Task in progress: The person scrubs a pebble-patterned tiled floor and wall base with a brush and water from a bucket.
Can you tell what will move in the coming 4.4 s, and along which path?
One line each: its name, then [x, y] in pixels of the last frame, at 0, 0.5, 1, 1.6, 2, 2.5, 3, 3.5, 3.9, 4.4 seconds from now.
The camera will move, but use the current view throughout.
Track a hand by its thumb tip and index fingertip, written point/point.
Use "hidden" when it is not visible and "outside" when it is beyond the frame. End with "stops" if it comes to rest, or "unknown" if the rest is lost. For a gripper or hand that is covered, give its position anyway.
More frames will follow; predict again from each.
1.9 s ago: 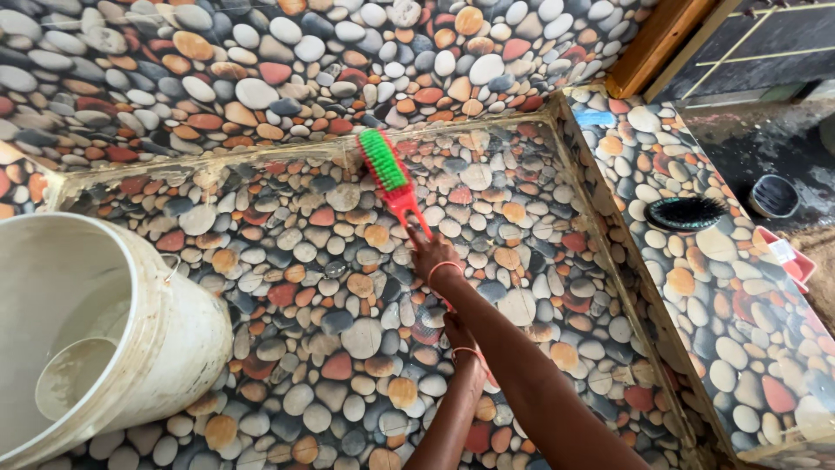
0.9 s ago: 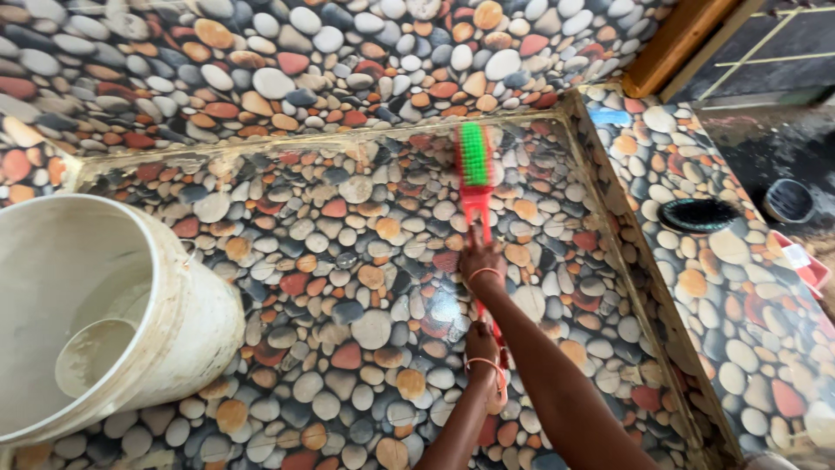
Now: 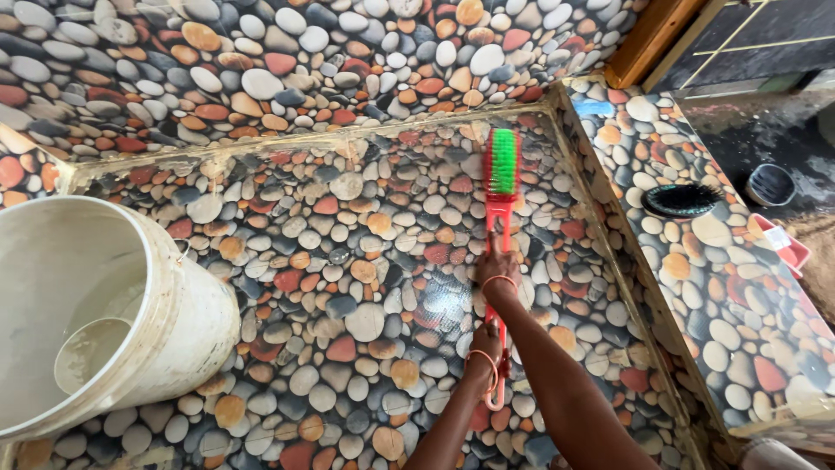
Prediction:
red long-handled scrub brush with green bristles: [498, 222] [516, 238] [416, 251] [533, 254] [454, 246] [447, 219] [441, 202] [274, 222] [291, 231] [337, 232]
left hand: [492, 320]/[500, 331] [500, 342]/[509, 356] [457, 362]/[462, 355] [506, 358]/[516, 374] [465, 362]/[484, 371] [461, 318]/[478, 330] [433, 300]/[443, 307] [369, 303]/[383, 308] [407, 300]/[419, 304] [428, 311]/[441, 309]
right hand: [483, 253]/[491, 232] [498, 269]/[510, 248] [417, 293]/[416, 266] [510, 286]/[524, 263] [449, 282]/[452, 259] [440, 253]/[442, 229] [426, 226]/[438, 205] [292, 258]/[278, 234] [306, 263]/[298, 238] [349, 262]/[359, 254]

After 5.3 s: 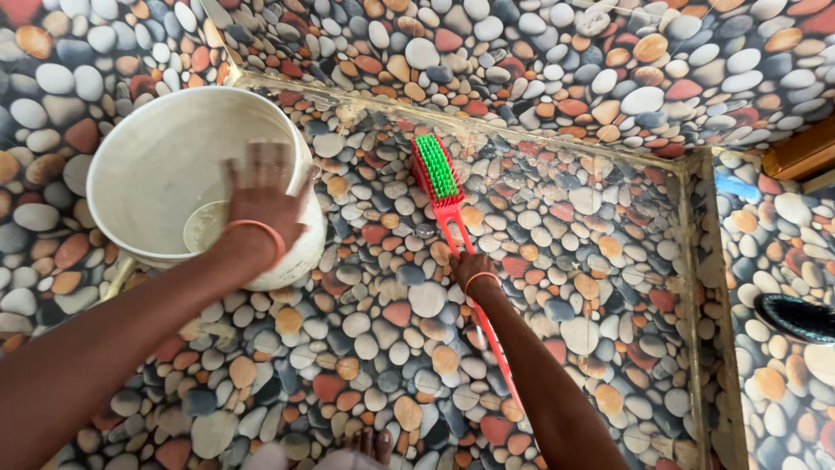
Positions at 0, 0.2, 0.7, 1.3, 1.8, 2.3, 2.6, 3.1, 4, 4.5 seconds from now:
red long-handled scrub brush with green bristles: [453, 230] [444, 220] [370, 202] [329, 201] [350, 191] [340, 207] [323, 210] [330, 210] [322, 187] [309, 180]
white plastic bucket with a mug inside: [202, 185] [199, 196] [207, 188] [167, 205] [70, 298] [75, 343] stops
left hand: [305, 237]/[314, 183] [307, 222]/[286, 157] [293, 206]/[284, 159] [205, 281]/[183, 247] [192, 290]/[143, 259] [225, 230]/[216, 226] [345, 214]/[331, 209] [359, 224]/[334, 208] [349, 211]/[324, 192] [337, 198]/[310, 181]
right hand: [452, 255]/[460, 266] [438, 241]/[447, 250] [367, 236]/[378, 215] [318, 223]/[328, 212] [338, 191]/[346, 193] [335, 230]/[353, 200] [346, 234]/[346, 233] [354, 267]/[359, 242] [346, 244]/[345, 229] [334, 235]/[334, 221]

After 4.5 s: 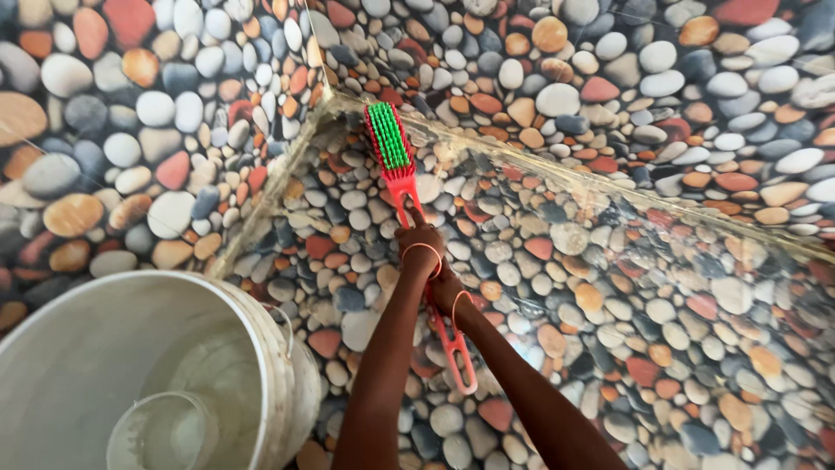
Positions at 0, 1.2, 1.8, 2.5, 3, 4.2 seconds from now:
red long-handled scrub brush with green bristles: [407, 205] [354, 195] [349, 180] [339, 239] [357, 186] [381, 199]
left hand: [434, 229]/[406, 205] [378, 209]/[367, 211] [373, 202]/[364, 198] [366, 246]/[349, 250] [384, 200]/[370, 203] [402, 227]/[389, 218]
right hand: [427, 274]/[427, 256] [388, 263]/[390, 234] [375, 246]/[378, 222] [387, 299]/[387, 272] [394, 251]/[397, 228] [395, 273]/[408, 249]

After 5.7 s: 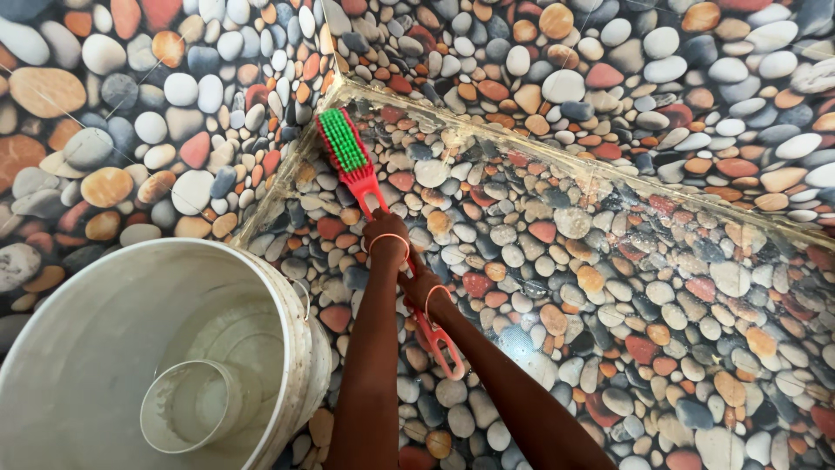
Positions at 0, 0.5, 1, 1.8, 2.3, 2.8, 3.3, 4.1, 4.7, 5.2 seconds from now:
red long-handled scrub brush with green bristles: [370, 201] [414, 215] [382, 210] [422, 233] [382, 229] [368, 240] [396, 233] [401, 247] [399, 224] [438, 204]
left hand: [393, 213]/[382, 219] [430, 248]/[421, 240] [407, 239]/[391, 231] [438, 258]/[427, 256] [399, 243]/[389, 253] [395, 247]/[378, 254] [417, 249]/[402, 254] [429, 268]/[412, 272] [434, 263]/[411, 249] [461, 245]/[441, 218]
right hand: [398, 276]/[411, 246] [428, 296]/[442, 271] [400, 291]/[414, 261] [425, 316]/[446, 290] [398, 313]/[414, 283] [398, 318]/[412, 287] [412, 319]/[430, 291] [424, 334]/[441, 309] [424, 310]/[442, 274] [446, 279]/[459, 269]

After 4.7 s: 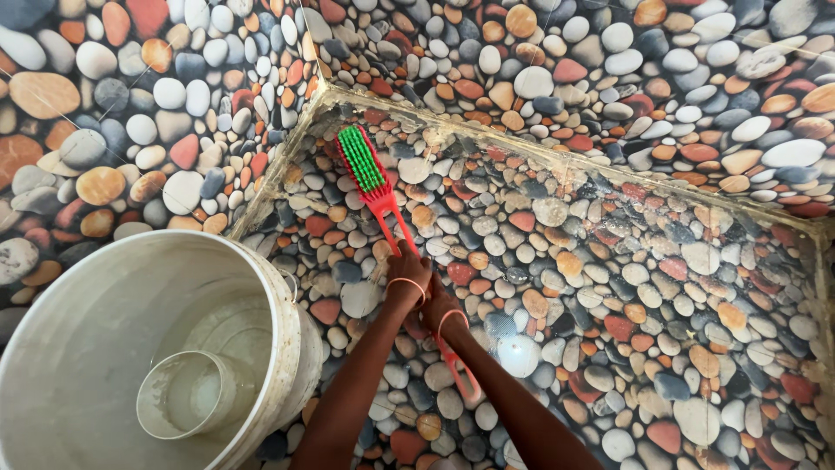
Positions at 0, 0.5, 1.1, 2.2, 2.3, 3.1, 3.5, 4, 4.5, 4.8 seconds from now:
red long-handled scrub brush with green bristles: [389, 219] [426, 198] [490, 215] [450, 199] [455, 208] [472, 218] [457, 209] [474, 214] [526, 236] [508, 234]
left hand: [425, 255]/[402, 243] [450, 237]/[430, 212] [498, 249]/[480, 239] [473, 245]/[454, 218] [476, 260]/[456, 227] [484, 260]/[472, 237] [478, 250]/[465, 229] [488, 256]/[476, 236] [523, 278]/[518, 257] [505, 285]/[500, 260]
right hand: [418, 301]/[433, 265] [437, 270]/[450, 260] [471, 283]/[485, 276] [444, 273]/[458, 262] [448, 284]/[462, 272] [461, 294]/[478, 286] [458, 287]/[475, 277] [473, 287]/[482, 284] [495, 307]/[514, 303] [466, 308]/[496, 301]

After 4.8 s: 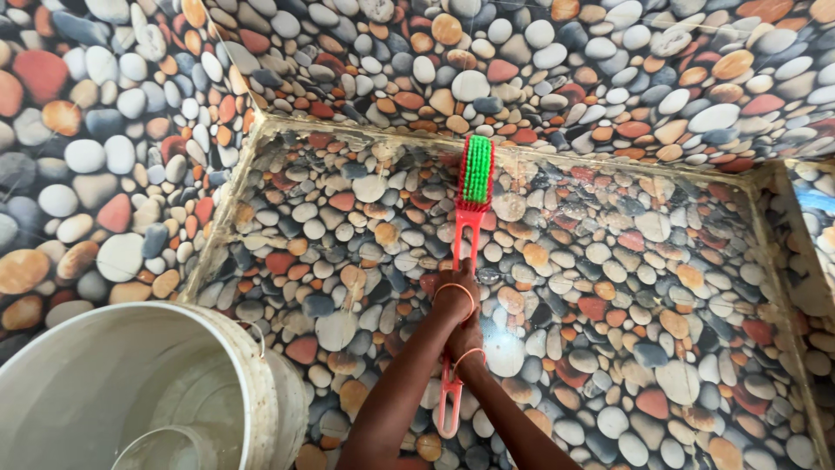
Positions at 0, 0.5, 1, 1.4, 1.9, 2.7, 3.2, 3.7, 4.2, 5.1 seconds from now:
red long-handled scrub brush with green bristles: [467, 238] [392, 232] [492, 248] [485, 257] [396, 246] [511, 279] [416, 265] [344, 274] [447, 282] [420, 277]
left hand: [474, 288]/[464, 264] [428, 272]/[402, 248] [500, 295]/[490, 272] [493, 305]/[482, 280] [429, 287]/[408, 269] [515, 335]/[504, 307] [443, 311]/[419, 282] [389, 303]/[364, 295] [481, 316]/[453, 298] [458, 314]/[429, 296]
right hand: [440, 318]/[469, 305] [412, 312]/[428, 288] [483, 333]/[494, 323] [466, 336]/[485, 328] [414, 326]/[426, 305] [485, 361]/[492, 361] [421, 345]/[431, 337] [382, 349]/[400, 329] [478, 365]/[486, 361] [454, 359]/[457, 347]

